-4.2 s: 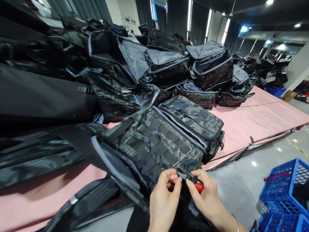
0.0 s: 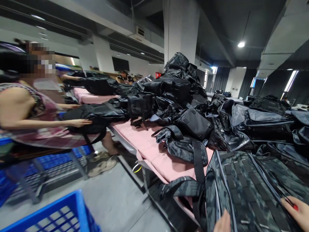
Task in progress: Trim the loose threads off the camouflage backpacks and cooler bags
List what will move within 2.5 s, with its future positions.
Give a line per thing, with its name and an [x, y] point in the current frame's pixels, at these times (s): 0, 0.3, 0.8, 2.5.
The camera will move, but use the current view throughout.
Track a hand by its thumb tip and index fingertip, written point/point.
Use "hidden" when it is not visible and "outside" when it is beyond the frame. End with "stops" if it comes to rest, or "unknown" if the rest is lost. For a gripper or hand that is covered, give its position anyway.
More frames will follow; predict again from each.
camouflage backpack: [253, 192] [243, 186] [233, 181] [231, 184]
red-handled thread snips: [292, 204] [304, 228] outside outside
left hand: [221, 210]/[218, 194] [202, 195]/[198, 186] [199, 189]/[193, 186] outside/[269, 228]
right hand: [281, 200]/[282, 204] [288, 210]/[281, 207] outside outside

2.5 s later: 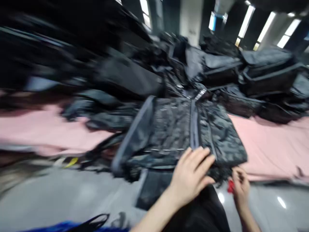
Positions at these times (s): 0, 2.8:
camouflage backpack: [181, 139] [192, 145]
left hand: [208, 177]/[209, 160] [164, 213]/[153, 196]
right hand: [235, 175]/[233, 172] [231, 181]/[238, 177]

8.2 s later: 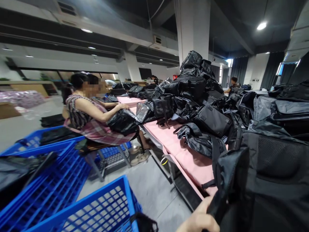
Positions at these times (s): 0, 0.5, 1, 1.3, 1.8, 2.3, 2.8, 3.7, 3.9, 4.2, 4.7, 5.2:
camouflage backpack: [263, 184] [274, 206] [271, 210] [268, 209] [266, 206] [264, 205] [265, 205] [264, 206] [265, 205] [265, 205] [266, 206] [268, 209]
red-handled thread snips: hidden [291, 221] [256, 197] [232, 178] [227, 181] [227, 180] [226, 180] [226, 182] stops

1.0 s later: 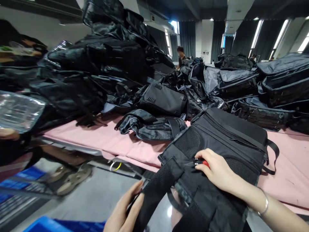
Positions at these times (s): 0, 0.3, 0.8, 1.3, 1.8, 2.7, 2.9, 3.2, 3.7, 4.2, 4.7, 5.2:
red-handled thread snips: [203, 162] [185, 154] [181, 159] stops
left hand: [145, 190]/[146, 179] [166, 172]/[167, 173] [165, 177]/[167, 177] [164, 178]/[167, 177] [165, 178]/[167, 179] [165, 178]/[167, 180] stops
right hand: [198, 165]/[196, 161] [185, 155]/[185, 153] [182, 160]/[183, 157] [181, 159]/[182, 156] [181, 158]/[182, 158] [181, 160]/[181, 159] stops

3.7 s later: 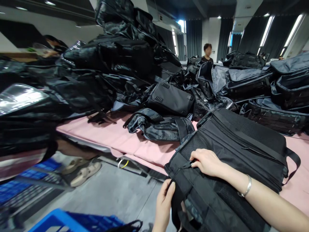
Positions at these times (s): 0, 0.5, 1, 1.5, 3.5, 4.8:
camouflage backpack: [226, 168] [227, 168] [227, 168] [226, 169] [228, 156] hidden
red-handled thread snips: [191, 164] [190, 165] [192, 166] [192, 164] [274, 202] hidden
left hand: [174, 183]/[175, 185] [174, 185]/[175, 184] [174, 185]/[176, 182] [174, 185]/[174, 183] [230, 166]/[224, 154] unknown
right hand: [192, 164]/[192, 162] [191, 166]/[191, 164] [193, 167]/[192, 164] [192, 165]/[192, 163] [268, 200]/[264, 183] unknown

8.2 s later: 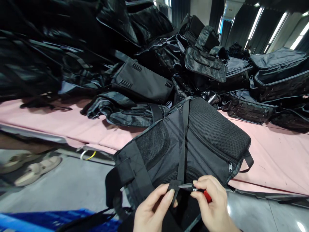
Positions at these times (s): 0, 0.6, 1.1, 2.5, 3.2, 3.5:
camouflage backpack: hidden [181, 159] [182, 163] [179, 154] stops
red-handled thread snips: [199, 190] [204, 203] [202, 199] [194, 188] [193, 189] [196, 180]
right hand: [198, 191]/[194, 190] [191, 206]/[187, 185] [193, 197]/[194, 207] [200, 190]/[193, 186] [198, 191]/[192, 191] [201, 182]/[195, 178]

